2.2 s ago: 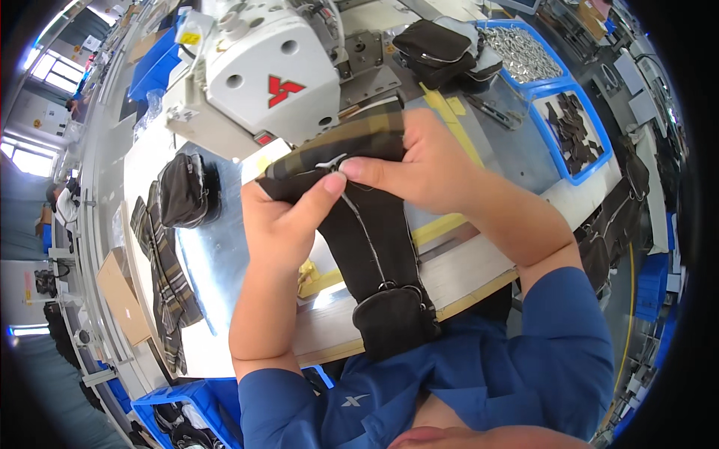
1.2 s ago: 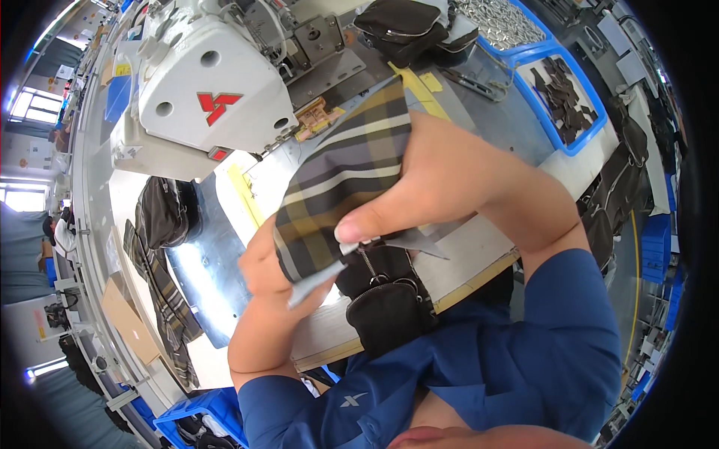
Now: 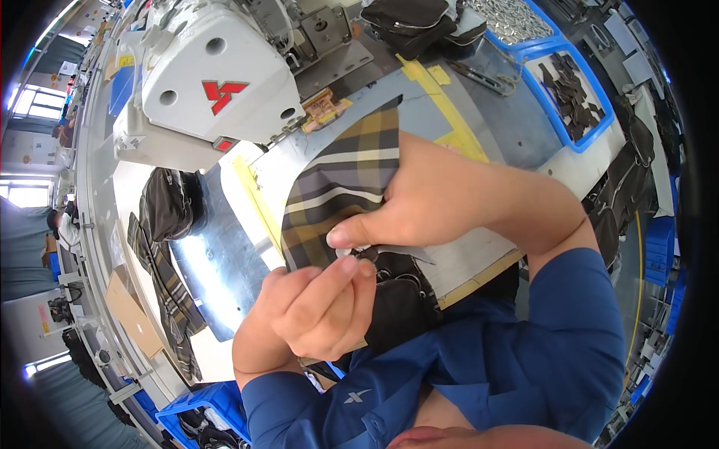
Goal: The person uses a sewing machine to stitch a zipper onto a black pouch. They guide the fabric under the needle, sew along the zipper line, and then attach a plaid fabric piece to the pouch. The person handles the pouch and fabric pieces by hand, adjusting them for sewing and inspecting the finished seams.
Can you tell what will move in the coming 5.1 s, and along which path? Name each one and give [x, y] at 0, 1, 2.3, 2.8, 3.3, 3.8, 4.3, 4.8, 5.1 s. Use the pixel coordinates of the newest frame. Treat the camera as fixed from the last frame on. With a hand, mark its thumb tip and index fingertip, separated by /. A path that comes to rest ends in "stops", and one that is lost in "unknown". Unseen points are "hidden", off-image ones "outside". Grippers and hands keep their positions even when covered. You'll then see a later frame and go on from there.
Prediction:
long black zippered panel with plaid end: [354, 224] [326, 244] [325, 263] [336, 259] [346, 274] [356, 282] [359, 307] [341, 254] [342, 252]
left hand: [347, 268]/[364, 270] [346, 282]/[355, 300] [321, 310]/[311, 290] [334, 301]/[331, 299] [297, 350]/[311, 248] [335, 263]/[329, 248] [348, 269]/[344, 249] [350, 281]/[347, 264] [357, 291]/[354, 278]
right hand: [340, 239]/[320, 202] [367, 246]/[355, 243] [370, 293]/[369, 289] [373, 299]/[374, 294] [353, 256]/[350, 242] [359, 262]/[347, 252] [377, 279]/[361, 272] [377, 300]/[372, 300] [383, 302]/[373, 301]

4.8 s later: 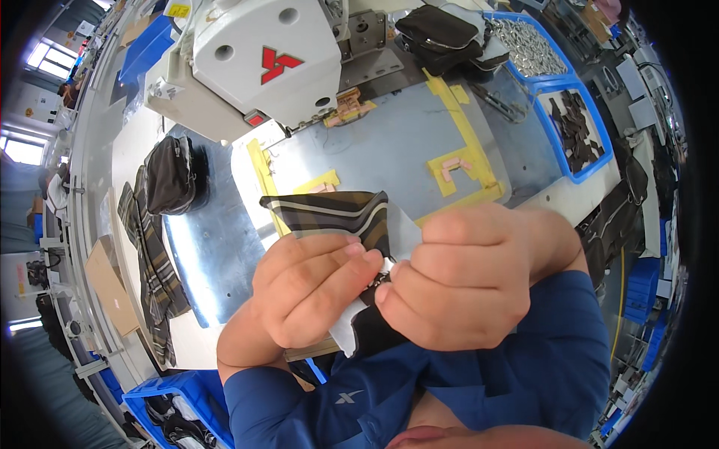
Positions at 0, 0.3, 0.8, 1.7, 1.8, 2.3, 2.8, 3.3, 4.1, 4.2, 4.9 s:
long black zippered panel with plaid end: [365, 241] [367, 239] [374, 257] [400, 225] [400, 222] [395, 212] [394, 211] [393, 210] [386, 220] [390, 220] [390, 212]
left hand: [364, 272]/[371, 251] [370, 282]/[377, 266] [344, 214]/[337, 197] [380, 190]/[357, 137] [380, 193]/[358, 139] [382, 204]/[361, 137] [379, 203]/[362, 139] [379, 205]/[361, 137] [370, 206]/[353, 140] [369, 206]/[352, 140] [376, 201]/[360, 135]
right hand: [399, 288]/[397, 287] [405, 290]/[399, 288] [370, 213]/[362, 193] [368, 126]/[385, 125] [367, 126]/[386, 125] [379, 159]/[375, 122] [378, 189]/[370, 142] [377, 193]/[372, 148] [375, 178]/[372, 143] [379, 169]/[378, 138] [559, 118]/[558, 107]

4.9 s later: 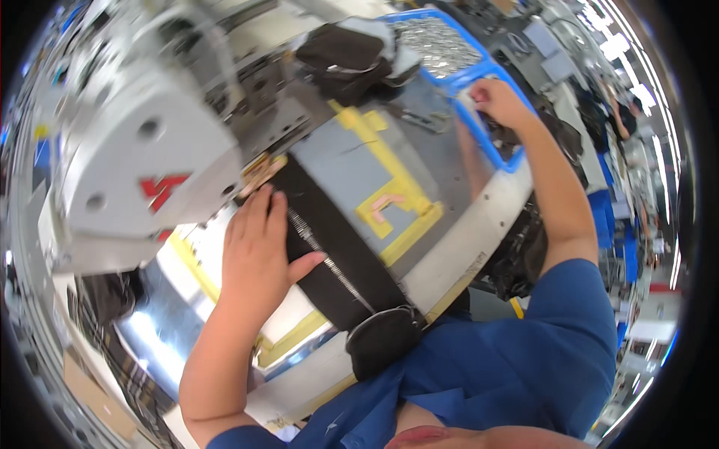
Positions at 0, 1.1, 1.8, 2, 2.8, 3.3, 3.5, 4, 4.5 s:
long black zippered panel with plaid end: [331, 266] [336, 261] [337, 264] [339, 263] [328, 261] [319, 274] stops
small dark fabric tab: [477, 100] [299, 184] [284, 199] [283, 201] [280, 199] [269, 206] [273, 208] stops
left hand: [313, 257]/[279, 194] [329, 266]/[303, 221] [329, 267]/[305, 219] [328, 266]/[298, 217] [309, 262]/[276, 213] [304, 259]/[260, 216] [306, 257]/[261, 214] [306, 259]/[262, 223] [306, 263]/[261, 221]
right hand: [480, 108]/[477, 97] [305, 194]/[293, 180] [301, 205]/[285, 190] [300, 204]/[287, 192] [307, 207]/[297, 197] [289, 208]/[276, 197] [284, 211]/[276, 199] stops

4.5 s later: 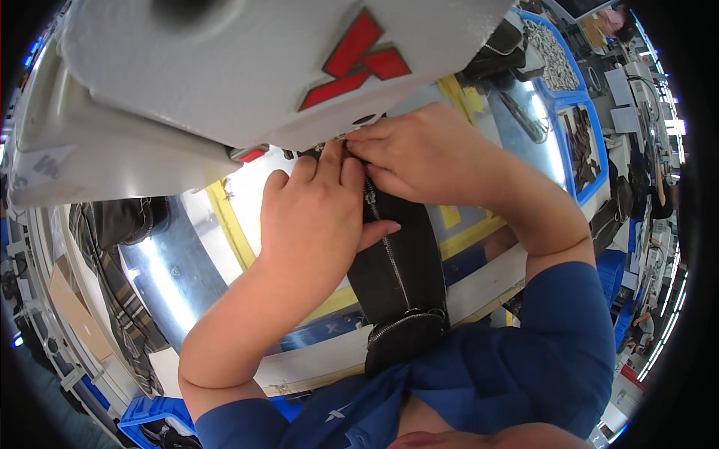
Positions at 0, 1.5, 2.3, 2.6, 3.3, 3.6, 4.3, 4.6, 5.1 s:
long black zippered panel with plaid end: [391, 247] [393, 240] [405, 234] [406, 234] [411, 237] [408, 237] stops
small dark fabric tab: [358, 161] hidden hidden hidden [389, 151] [374, 141] [368, 139] [366, 139] [362, 136]
silver metal D-ring: hidden hidden [530, 47] [526, 30] [370, 149] stops
left hand: [376, 230]/[341, 168] [372, 218]/[348, 157] [389, 224]/[380, 178] [389, 221]/[378, 170] [386, 220]/[373, 162] [387, 224]/[375, 160] [384, 225]/[369, 157] [381, 224]/[365, 157] [381, 219]/[364, 159]
right hand: [375, 168]/[367, 151] [418, 147]/[405, 132] [536, 53]/[533, 47] [539, 51]/[523, 37] [391, 152]/[385, 142] [380, 136]/[384, 131] [401, 158]/[382, 139] [388, 156]/[377, 139] [386, 156]/[376, 138]

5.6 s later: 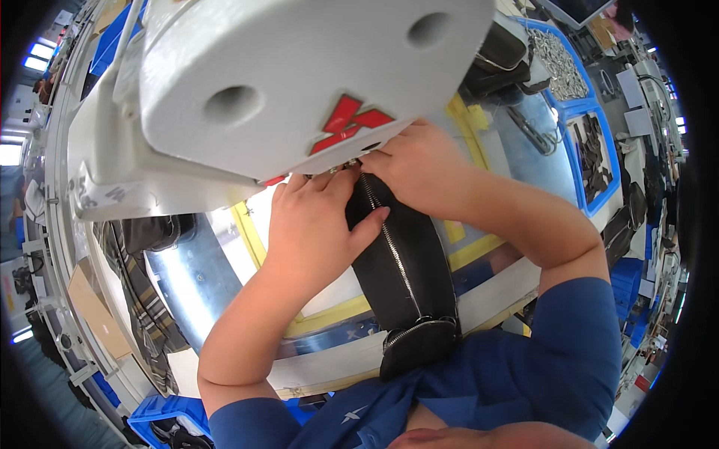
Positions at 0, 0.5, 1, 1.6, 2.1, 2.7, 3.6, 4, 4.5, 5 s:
left hand: [375, 216]/[351, 174] [373, 217]/[352, 176] [375, 222]/[352, 169] [399, 259]/[350, 170] [397, 273]/[349, 171] [397, 265]/[347, 163] [394, 262]/[343, 167] [395, 254]/[344, 158] [392, 251]/[344, 160] [389, 253]/[344, 161]
right hand: [378, 170]/[371, 159] [381, 176]/[374, 162] [379, 187]/[368, 161] [380, 222]/[372, 160] [377, 224]/[369, 161] [374, 214]/[369, 151] stops

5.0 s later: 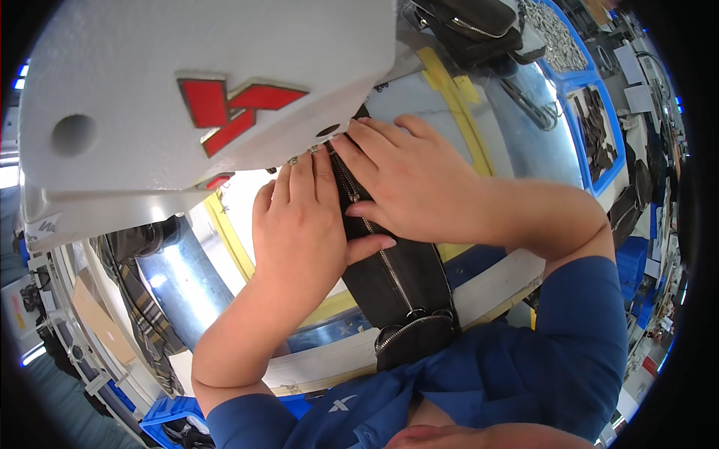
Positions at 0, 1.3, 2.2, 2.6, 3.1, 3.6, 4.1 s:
long black zippered panel with plaid end: [383, 254] [383, 257] [406, 309] stops
small black zip pouch with gray lining: [463, 17] outside [363, 233] [363, 248] [370, 258] [372, 263] [372, 266]
left hand: [377, 244]/[319, 148] [351, 226]/[315, 181] [317, 217]/[302, 192] [314, 231]/[316, 217] [337, 238]/[327, 221] [338, 239]/[338, 229] [343, 239]/[335, 221]
right hand: [355, 205]/[345, 136] outside [379, 193]/[369, 175] [372, 219]/[368, 209] [373, 224]/[366, 218] [371, 230]/[363, 219] [372, 226]/[372, 216]

